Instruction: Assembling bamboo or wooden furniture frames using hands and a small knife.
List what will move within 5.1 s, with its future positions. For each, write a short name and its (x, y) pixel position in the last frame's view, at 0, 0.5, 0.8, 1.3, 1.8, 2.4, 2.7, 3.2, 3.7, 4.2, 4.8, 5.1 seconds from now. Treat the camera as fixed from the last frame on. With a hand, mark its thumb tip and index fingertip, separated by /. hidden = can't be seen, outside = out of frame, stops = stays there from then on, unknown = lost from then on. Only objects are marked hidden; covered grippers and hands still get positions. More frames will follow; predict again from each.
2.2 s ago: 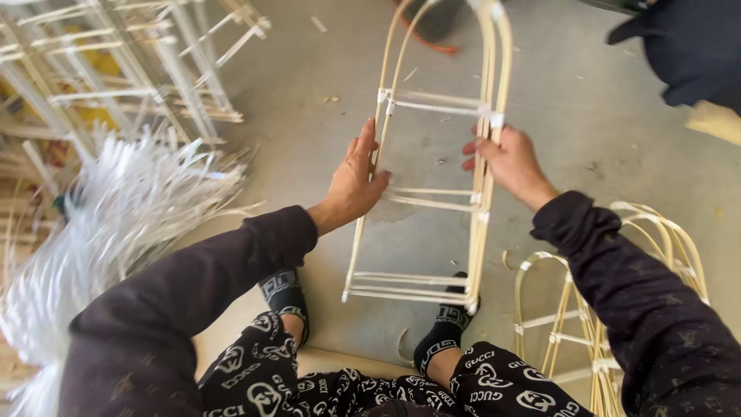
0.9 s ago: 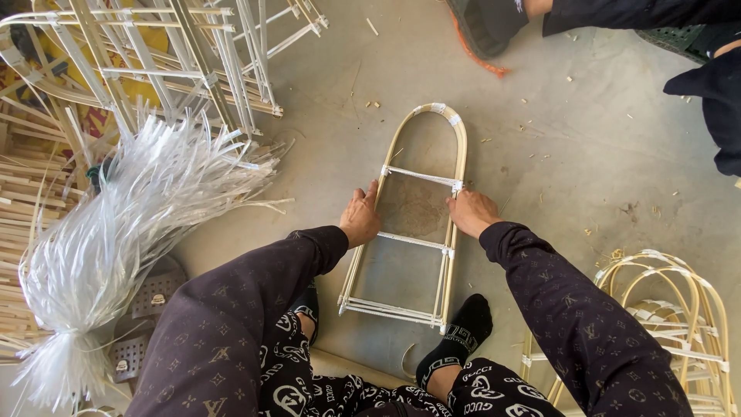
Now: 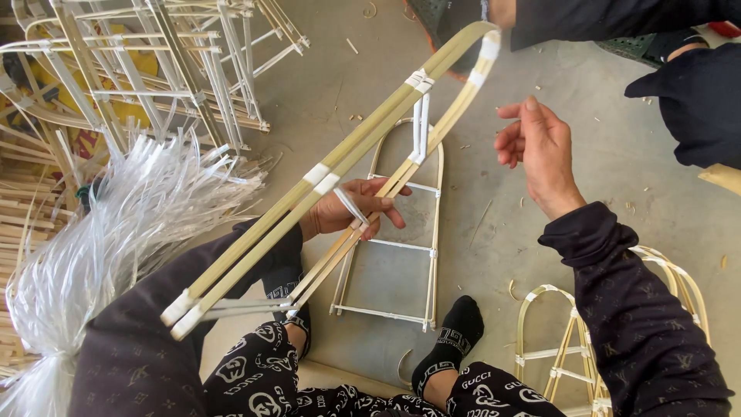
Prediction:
double arched bamboo frame with white ties: (347, 197) (372, 238) (378, 232) (418, 230) (409, 220) (361, 188) (353, 181) (382, 197) (360, 220) (349, 250) (332, 249) (335, 246)
knife with wooden handle: hidden hidden hidden hidden hidden hidden hidden (508, 396) (487, 367) (522, 279) (507, 281) (496, 281)
thin arched bamboo frame with white rungs: (560, 365) (560, 365) (560, 365) (560, 365) (560, 365) (560, 365) (567, 333) (672, 338) (624, 299) stops
left hand: (391, 199)/(408, 192) (401, 223)/(426, 208) (403, 222)/(429, 202) (419, 207)/(442, 194) (407, 200)/(425, 192) (422, 194)/(441, 192) (406, 211)/(418, 209) (414, 237)/(430, 232) (410, 234)/(420, 225) (394, 228)/(410, 220) (377, 212)/(396, 203) (373, 217)/(392, 206)
right hand: (532, 99)/(501, 118) (476, 150)/(470, 133) (470, 159)/(472, 150) (486, 138)/(479, 133) (464, 161)/(454, 153) (488, 164)/(511, 127) (475, 305)/(480, 291) (571, 368)/(590, 356) (474, 359)/(487, 353) (487, 249)/(503, 192) (467, 213)/(459, 168) (455, 207)/(442, 220)

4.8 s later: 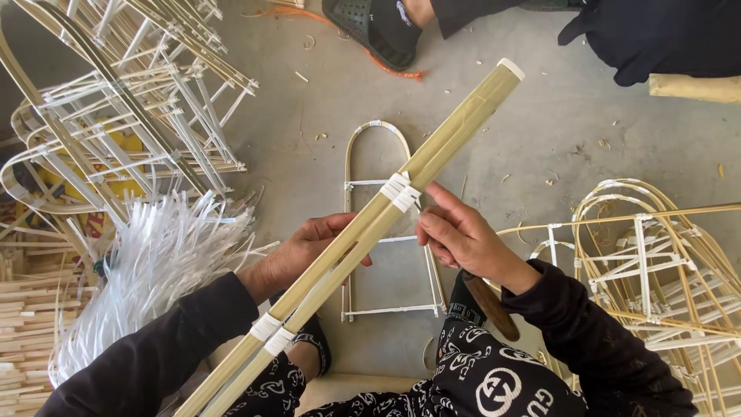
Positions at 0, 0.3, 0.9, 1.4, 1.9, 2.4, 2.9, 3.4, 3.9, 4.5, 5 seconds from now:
double arched bamboo frame with white ties: (318, 284) (323, 280) (336, 243) (393, 261) (408, 285) (405, 284) (423, 302) (399, 283) (417, 304) (385, 301) (383, 320)
knife with wooden handle: (469, 276) (468, 277) (465, 295) (445, 294) (415, 318) (431, 308) (416, 314) (436, 308) (408, 315) (426, 300) (448, 307)
left hand: (351, 239)/(371, 226) (350, 245)/(369, 230) (345, 214)/(368, 200) (363, 227)/(382, 256) (365, 231)/(389, 254) (356, 240)/(363, 275) (364, 239)/(374, 269) (353, 247)/(367, 276) (353, 243)/(363, 277) (342, 255)/(347, 294) (337, 270)/(348, 305)
right hand: (429, 219)/(415, 179) (422, 216)/(417, 230) (444, 228)/(434, 239) (418, 231)/(412, 223) (388, 274)/(376, 245) (418, 247)/(424, 255) (386, 272)/(379, 252) (416, 241)/(407, 261) (378, 275)/(371, 258) (390, 265)/(384, 251) (417, 252)/(404, 245)

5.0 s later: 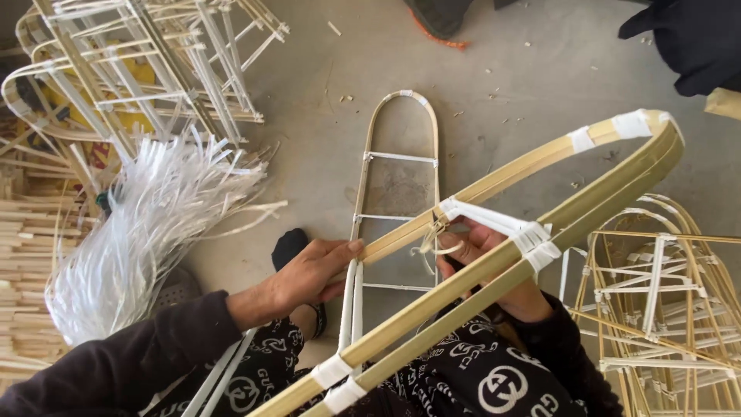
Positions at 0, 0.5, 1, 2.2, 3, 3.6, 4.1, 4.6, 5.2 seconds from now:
double arched bamboo frame with white ties: (399, 301) (398, 317) (389, 294) (345, 179) (347, 196) (350, 231) (367, 279) (367, 319) (369, 316)
knife with wooden handle: (484, 301) (479, 304) (472, 301) hidden (510, 239) (505, 272) (513, 312) (512, 308) (516, 322)
left hand: (359, 243)/(363, 280) (354, 248)/(352, 286) (350, 245)/(358, 280) (369, 224)/(372, 244) (350, 213)/(354, 240) (386, 188)/(410, 215) (441, 215)/(456, 221) (426, 239)/(446, 245) (435, 228)/(452, 231)
right hand: (448, 238)/(431, 227) (446, 251)/(434, 253) (433, 259)/(432, 226) (448, 193)/(429, 169) (519, 164)/(488, 147) (488, 184)/(471, 206) (481, 238)/(457, 240) (488, 258)/(481, 221) (477, 250)/(449, 217)

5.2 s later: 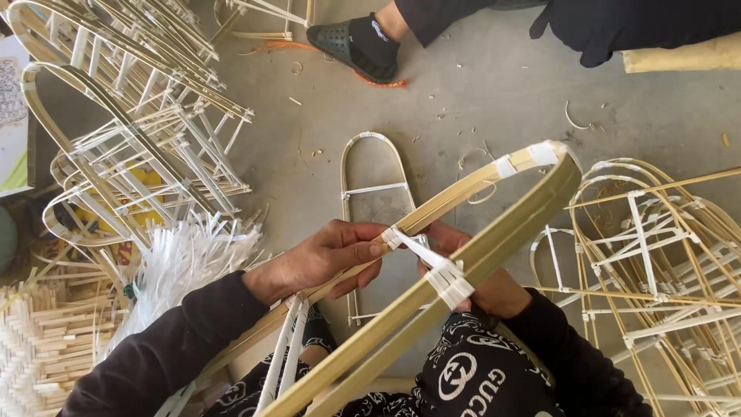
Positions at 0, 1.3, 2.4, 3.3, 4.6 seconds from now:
double arched bamboo frame with white ties: (342, 336) (336, 337) (314, 328) (297, 370) (295, 381)
knife with wooden handle: (486, 315) (474, 308) (484, 298) (472, 309) (469, 308)
left hand: (380, 244)/(406, 245) (367, 256)/(396, 252) (366, 227)/(383, 246) (349, 259)/(366, 274) (332, 273)/(348, 293)
right hand: (428, 255)/(407, 234) (427, 260)/(403, 230) (437, 235)/(432, 247) (429, 251)/(417, 243) (438, 260)/(443, 264)

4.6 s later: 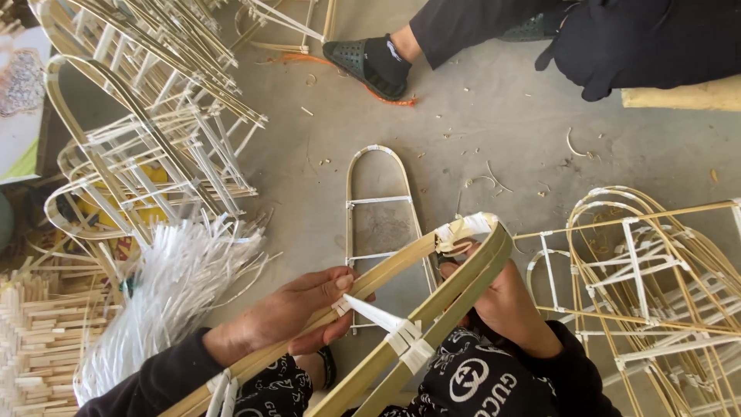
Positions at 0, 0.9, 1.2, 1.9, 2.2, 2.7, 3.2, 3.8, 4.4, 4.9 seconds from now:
double arched bamboo frame with white ties: (301, 382) (274, 262) (255, 241) (262, 240) (281, 218) (314, 281) (316, 289) (332, 303) (282, 237) (243, 145)
knife with wooden handle: (477, 321) (429, 235) (421, 199) (456, 269) (432, 282) (441, 294) (444, 291) (442, 301) (448, 294) (435, 307)
left hand: (344, 277)/(357, 298) (353, 247)/(358, 261) (352, 241)/(372, 245) (360, 264)/(378, 267) (374, 241)/(388, 252) (360, 241)/(370, 233) (360, 239)/(375, 233) (365, 249)/(379, 236) (360, 271)/(372, 266) (363, 265)/(369, 267)
right hand: (448, 271)/(452, 275) (422, 243)/(406, 217) (413, 196)/(412, 171) (432, 215)/(406, 216) (409, 219)/(381, 214) (391, 244)/(382, 222) (394, 238)/(384, 224) (391, 249)/(379, 232) (392, 245)/(381, 230) (376, 266)/(362, 251)

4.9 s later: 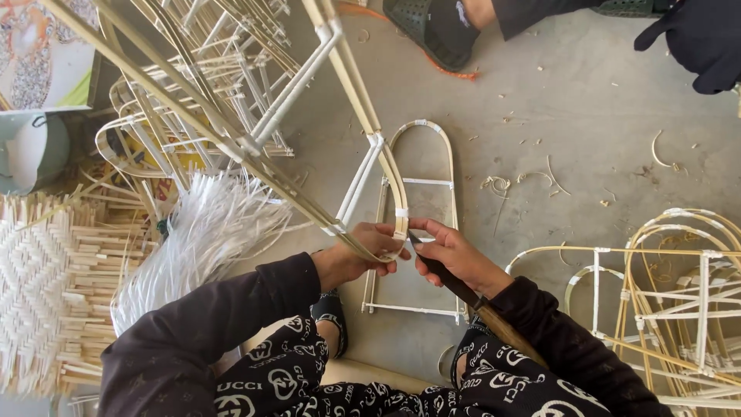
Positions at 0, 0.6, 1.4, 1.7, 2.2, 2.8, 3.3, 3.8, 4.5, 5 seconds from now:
double arched bamboo frame with white ties: (295, 98) (408, 78) (469, 150) (534, 124) (483, 83) (536, 59) (576, 71) (606, 93) (580, 78) (575, 75)
knife with wooden handle: (472, 299) (472, 302) (481, 299) (476, 301) (484, 299) (480, 308) (494, 295) (491, 300) (479, 312) (507, 288)
right hand: (417, 247)/(402, 228) (415, 246)/(403, 231) (428, 238)/(412, 231) (427, 239)/(414, 242) (438, 239)/(429, 208) (417, 249)/(404, 237) (447, 225)/(439, 238) (444, 228)/(431, 221) (414, 253)/(407, 256) (462, 211)/(459, 229)

